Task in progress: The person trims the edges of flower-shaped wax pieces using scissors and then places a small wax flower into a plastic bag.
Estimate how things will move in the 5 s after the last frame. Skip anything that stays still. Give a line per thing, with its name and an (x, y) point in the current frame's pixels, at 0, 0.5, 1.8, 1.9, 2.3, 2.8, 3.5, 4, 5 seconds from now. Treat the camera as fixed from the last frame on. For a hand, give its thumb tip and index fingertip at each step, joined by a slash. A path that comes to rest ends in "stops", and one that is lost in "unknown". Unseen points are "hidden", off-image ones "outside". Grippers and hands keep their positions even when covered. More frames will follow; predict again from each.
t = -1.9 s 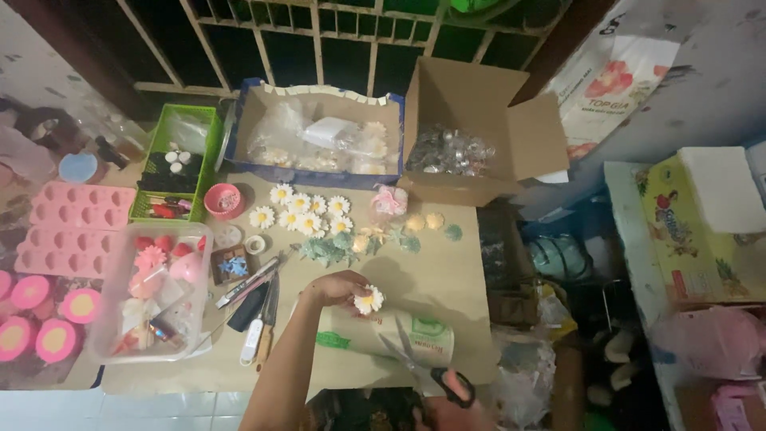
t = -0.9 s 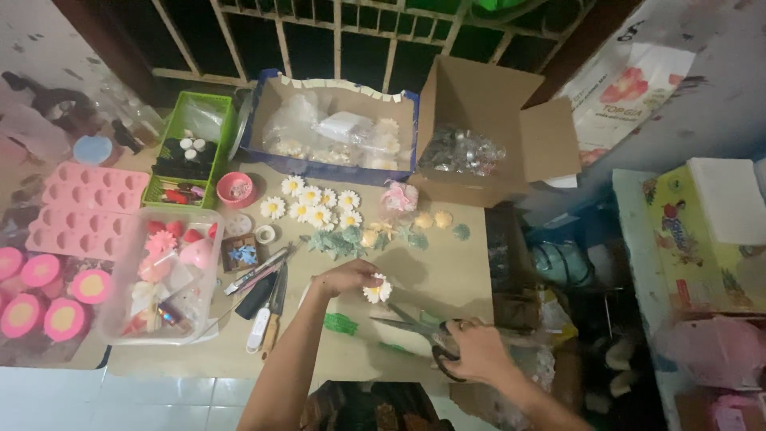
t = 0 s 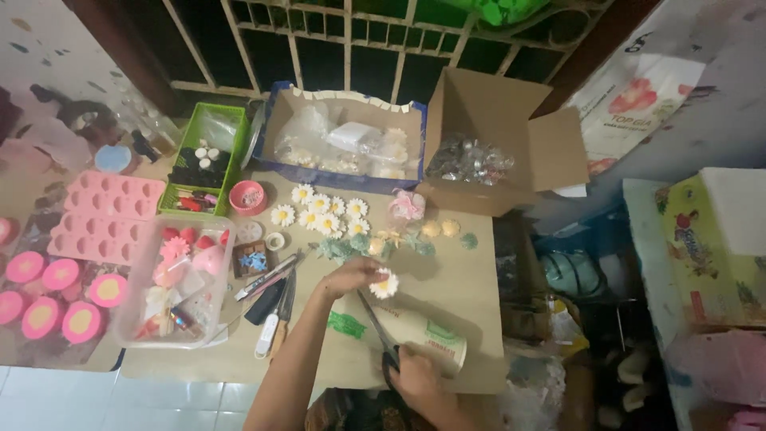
white wax daisy: (384, 284) (420, 258) (466, 289) (467, 290) (460, 316) (440, 324) (419, 275) (418, 279) (419, 272)
black-handled scissors: (384, 341) (475, 358) hidden hidden (501, 386) (501, 386) hidden hidden hidden
left hand: (386, 277)/(386, 277) (409, 249)/(417, 250) (464, 278)/(472, 279) (464, 281)/(472, 283) (463, 299)/(463, 293) (422, 282)/(459, 317) (422, 281)/(412, 261) (427, 288)/(411, 269) (423, 282)/(414, 263)
right hand: (389, 370)/(406, 359) (465, 381)/(474, 380) (478, 282)/(479, 276) (476, 282)/(483, 277) (460, 297)/(471, 284) (461, 313)/(459, 301) (462, 292)/(462, 275) (463, 277)/(474, 272) (457, 246)/(444, 241)

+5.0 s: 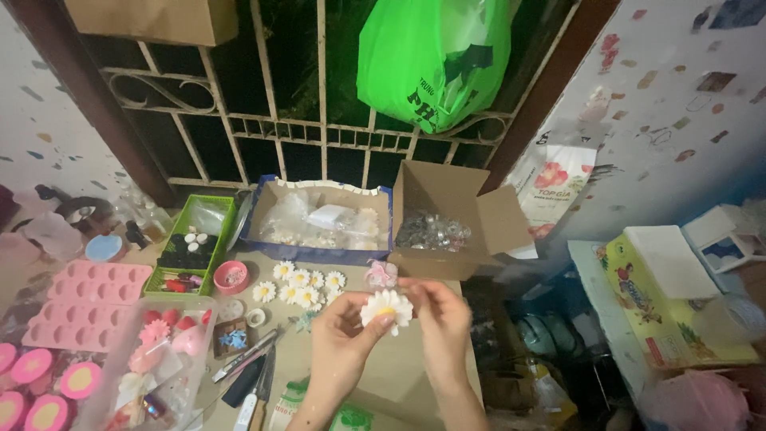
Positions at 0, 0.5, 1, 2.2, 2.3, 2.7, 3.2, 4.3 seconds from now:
white wax daisy: (387, 312) (387, 310) (395, 321) (416, 306) (408, 306) (408, 306) (406, 314) (389, 308)
left hand: (389, 318)/(381, 304) (388, 312)/(389, 289) (400, 325)/(407, 302) (415, 317)/(386, 269) (413, 317)/(385, 268) (406, 317)/(385, 275) (408, 318)/(394, 265) (390, 307)/(391, 285)
right hand: (415, 289)/(405, 287) (398, 307)/(391, 289) (399, 315)/(379, 316) (420, 310)/(424, 285) (424, 300)/(426, 288) (435, 272)/(427, 274) (411, 299)/(394, 291) (400, 307)/(389, 302)

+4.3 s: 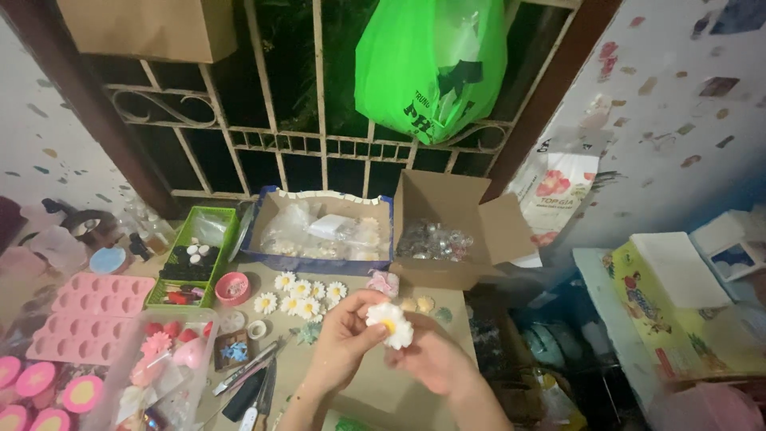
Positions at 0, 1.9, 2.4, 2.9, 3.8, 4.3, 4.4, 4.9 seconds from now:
white wax daisy: (389, 326) (268, 307) stops
roll of plastic wrap: (301, 409) (301, 409) (361, 419) (451, 320) (474, 326) stops
small clear plastic bag: hidden hidden hidden hidden hidden (365, 256) (324, 258) (325, 333)
left hand: (387, 326)/(389, 304) (287, 332)/(278, 326) (304, 411)/(302, 413) (316, 401)/(319, 404) unknown

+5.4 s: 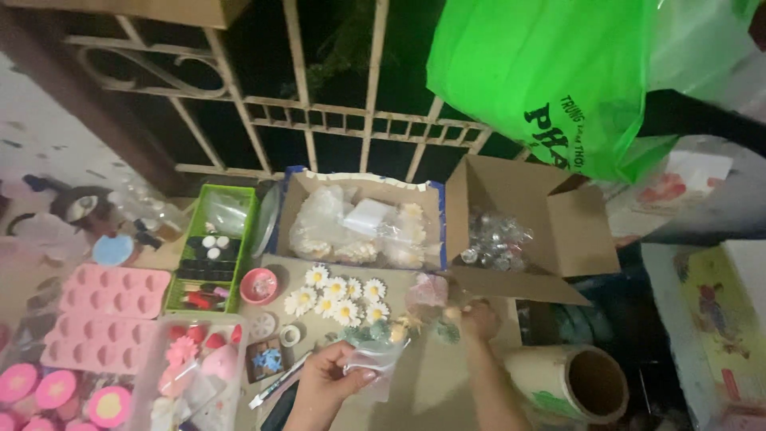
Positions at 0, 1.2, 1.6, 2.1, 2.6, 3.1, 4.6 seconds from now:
small clear plastic bag: (373, 365) outside (383, 410) (387, 402) (381, 420) outside (377, 420)
yellow wax shell: hidden outside (376, 422) (386, 417) outside outside outside
left hand: (370, 373)/(364, 367) (372, 398)/(390, 412) (346, 389)/(371, 374) (326, 378)/(352, 370) outside/(362, 419) (384, 430)/(387, 391) (366, 378)/(372, 378)
right hand: (463, 308)/(480, 304) (404, 406)/(388, 396) (439, 408)/(437, 405) (447, 382)/(443, 383) (379, 396)/(370, 377) (397, 373)/(380, 369) (384, 400)/(383, 384)

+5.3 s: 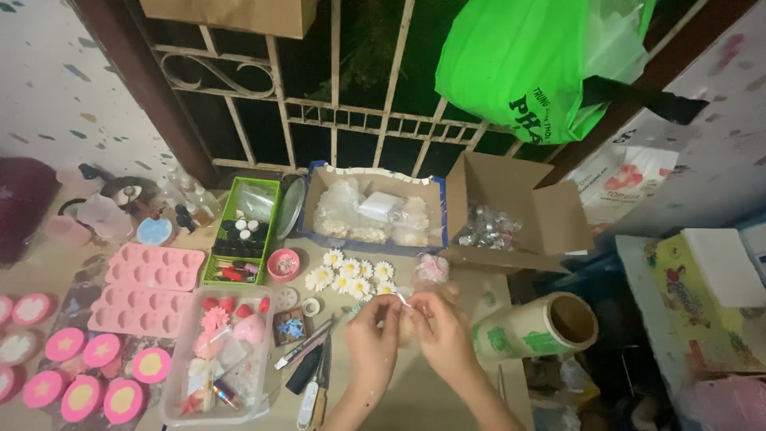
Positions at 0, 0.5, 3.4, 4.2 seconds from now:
small clear plastic bag: (405, 321) (401, 329) (387, 373) (387, 373)
yellow wax shell: (405, 329) (400, 332) (387, 376) (387, 376)
small clear plastic bag: hidden hidden (418, 241) (396, 319)
right hand: (414, 308)/(414, 302) (412, 320)/(407, 310) (428, 241)/(440, 225) (452, 295)/(459, 291)

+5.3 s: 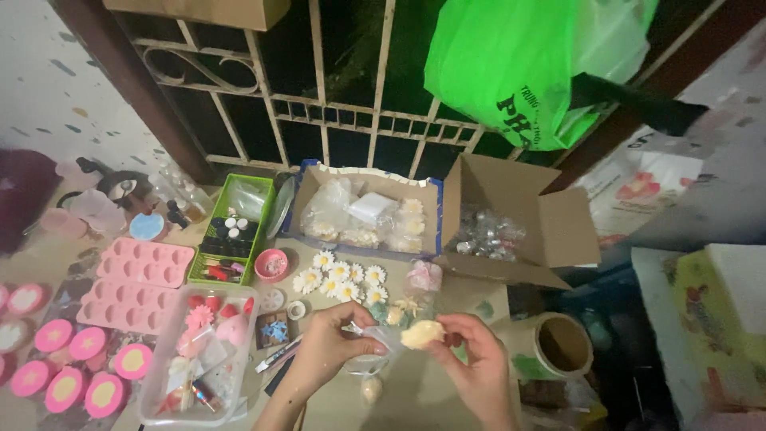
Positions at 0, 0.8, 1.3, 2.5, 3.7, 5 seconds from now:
small clear plastic bag: (373, 347) (377, 366) (391, 344) (373, 351) (376, 353) (381, 327)
yellow wax shell: (421, 334) (385, 343) (388, 348) hidden (374, 354) (381, 328)
left hand: (380, 348)/(371, 331) (371, 330)/(383, 339) (373, 330)/(388, 316) (383, 331)/(386, 298) (375, 324)/(382, 310) (371, 312)/(375, 314)
right hand: (434, 343)/(443, 320) (396, 342)/(397, 336) (419, 358)/(417, 338) (381, 327)/(377, 315) (388, 321)/(386, 315) (393, 319)/(388, 308)

